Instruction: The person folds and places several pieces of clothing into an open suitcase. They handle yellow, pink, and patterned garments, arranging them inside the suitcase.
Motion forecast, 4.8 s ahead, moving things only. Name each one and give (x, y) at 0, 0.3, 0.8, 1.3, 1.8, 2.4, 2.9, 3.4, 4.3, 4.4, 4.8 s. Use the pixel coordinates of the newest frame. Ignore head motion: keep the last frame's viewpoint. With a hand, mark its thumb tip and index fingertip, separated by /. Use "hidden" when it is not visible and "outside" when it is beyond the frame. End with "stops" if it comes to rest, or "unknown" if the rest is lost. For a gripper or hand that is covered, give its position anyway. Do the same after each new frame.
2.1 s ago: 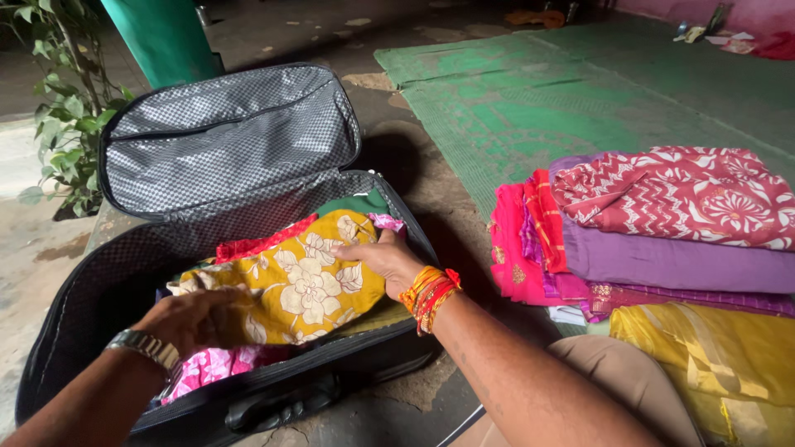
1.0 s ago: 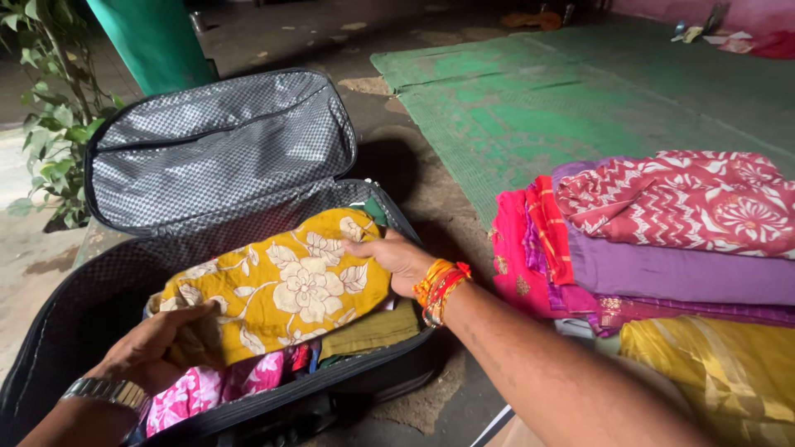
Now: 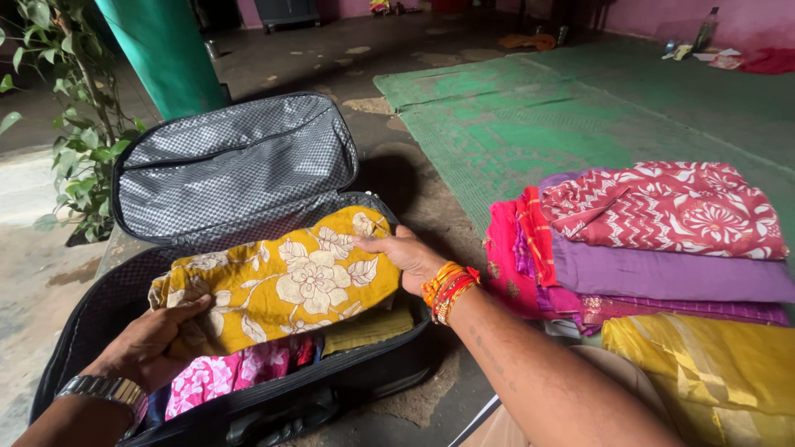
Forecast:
mustard yellow floral garment: (278, 283) (279, 280) (281, 275) (295, 268) (311, 258) (330, 255) (336, 253) (348, 249) (389, 238) (393, 239) (409, 241)
left hand: (203, 294)/(204, 298) (202, 293)/(204, 294) (205, 286)/(206, 288) (230, 275)/(237, 278) (231, 268)/(235, 276) (256, 261)/(258, 265) (263, 262)/(265, 269) (275, 254)/(279, 264) (315, 243)/(318, 249) (324, 239)/(322, 250) (338, 238)/(332, 250)
right hand: (359, 242)/(371, 232) (361, 239)/(371, 230) (369, 234)/(374, 227) (382, 226)/(379, 221) (400, 221)/(405, 213) (420, 221)/(430, 211) (431, 218)/(443, 207) (442, 215)/(451, 203) (485, 208)/(485, 199) (490, 208)/(488, 199) (508, 210)/(504, 200)

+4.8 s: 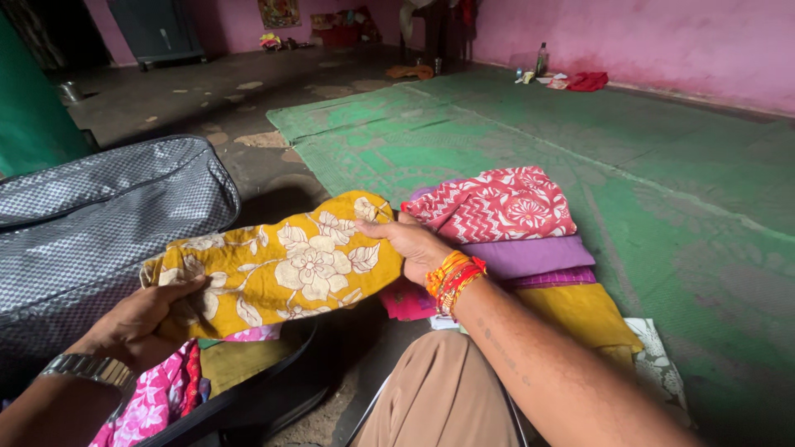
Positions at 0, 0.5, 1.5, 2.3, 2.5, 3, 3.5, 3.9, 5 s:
mustard yellow floral garment: (276, 267) (298, 259) (364, 241) (410, 241) (421, 240) (450, 243) (483, 249) (515, 256) (567, 285)
left hand: (201, 276)/(196, 290) (220, 265)/(217, 274) (282, 248)/(289, 250) (326, 240)/(331, 241) (337, 241)/(344, 240) (364, 240)/(368, 235) (395, 245)/(398, 242) (425, 248)/(428, 249) (478, 273)/(474, 281)
right hand: (360, 225)/(362, 216) (380, 220)/(376, 211) (440, 209)/(436, 200) (480, 215)/(472, 202) (490, 217)/(480, 206) (517, 221)/(514, 207) (549, 226)/(540, 219) (583, 235)/(575, 227) (638, 266)/(620, 258)

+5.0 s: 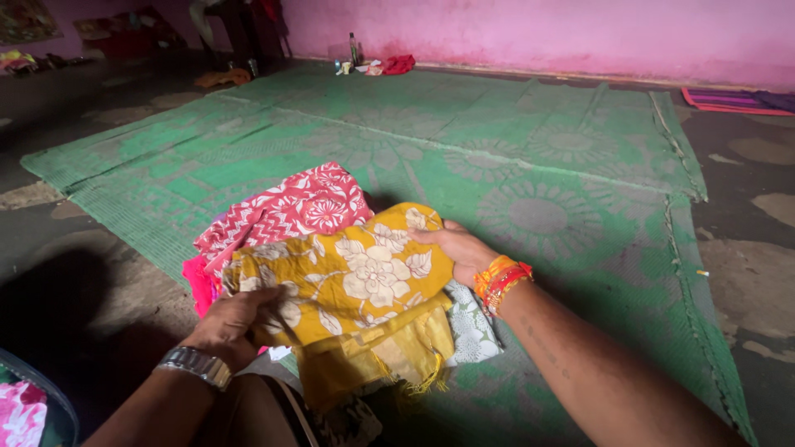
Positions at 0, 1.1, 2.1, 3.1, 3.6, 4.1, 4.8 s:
mustard yellow floral garment: (340, 276) (358, 285) (357, 293) (346, 295) stops
left hand: (280, 287)/(280, 297) (298, 296)/(307, 296) (301, 296)/(279, 294) (317, 294)/(279, 235) (287, 288)/(231, 237) (240, 294)/(177, 252) (143, 321)/(56, 281)
right hand: (412, 232)/(401, 229) (419, 245)/(419, 240) (413, 246)/(416, 240) (356, 257)/(359, 212) (313, 261)/(318, 215) (252, 269)/(258, 221) (160, 295)/(165, 238)

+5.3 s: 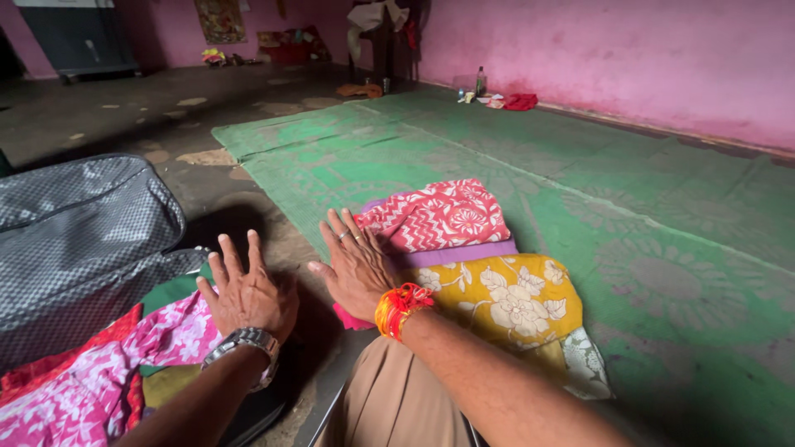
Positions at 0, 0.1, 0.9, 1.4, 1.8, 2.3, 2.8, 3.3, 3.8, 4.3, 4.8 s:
left hand: (295, 276)/(251, 230) (290, 276)/(244, 232) (224, 301)/(170, 260) (193, 329)/(135, 286) (177, 358)/(113, 309) (152, 370)/(88, 339) (112, 387)/(44, 352) (82, 402)/(7, 369) (51, 430)/outside (50, 437)/outside (61, 439)/outside
right hand: (313, 267)/(327, 221) (305, 266)/(318, 222) (245, 289)/(258, 240) (215, 305)/(231, 254) (195, 318)/(209, 265) (155, 344)/(170, 288) (115, 367)/(131, 308) (97, 380)/(114, 320) (99, 385)/(114, 323) (100, 397)/(107, 335) (118, 407)/(122, 344)

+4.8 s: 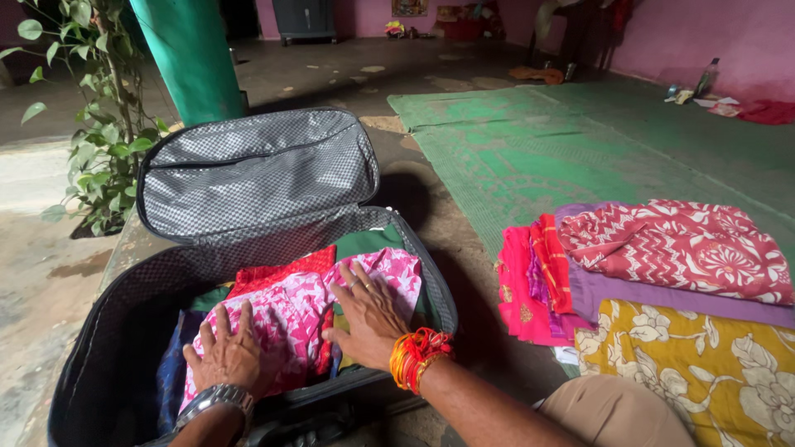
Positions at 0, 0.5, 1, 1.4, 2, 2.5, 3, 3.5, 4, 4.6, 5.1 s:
left hand: (276, 342)/(244, 302) (285, 353)/(262, 318) (281, 352)/(265, 319) (286, 355)/(272, 318) (285, 357)/(276, 313) (278, 337)/(239, 307) (256, 343)/(210, 335) (226, 319)/(206, 333) (245, 340)/(228, 324) (235, 336)/(210, 321) (247, 360)/(205, 368)
right hand: (327, 336)/(335, 284) (329, 357)/(329, 296) (312, 352)/(318, 285) (296, 351)/(294, 309) (301, 355)/(296, 335) (297, 361)/(296, 313) (292, 367)/(295, 316) (291, 366)/(296, 316) (296, 379)/(295, 318) (295, 356)/(297, 325) (294, 374)/(296, 325)

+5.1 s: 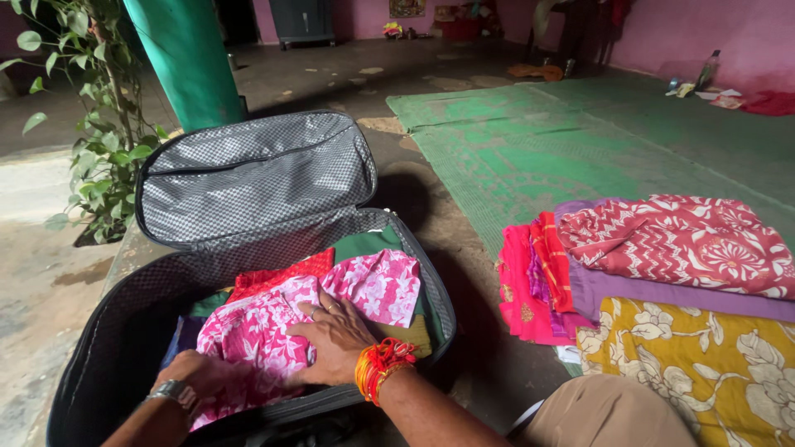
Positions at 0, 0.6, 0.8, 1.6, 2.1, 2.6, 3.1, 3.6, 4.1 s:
pink and white floral garment: (276, 323) (270, 323) (266, 333) (274, 316) (273, 315) (279, 313) (288, 300) (271, 312) (264, 310)
left hand: (246, 368)/(203, 376) (234, 343)/(225, 360) (232, 350)/(218, 364) (231, 311)/(237, 324) (234, 304)/(236, 314) (215, 271)/(167, 295) (284, 293)/(270, 319) (241, 317)/(217, 349) (214, 321)/(228, 315)
right hand: (291, 382)/(292, 332) (284, 391)/(287, 331) (278, 396)/(284, 336) (281, 370)/(288, 350) (275, 375)/(291, 352) (301, 341)/(307, 339) (294, 333)/(300, 327) (297, 372)/(274, 324) (309, 293)/(318, 268)

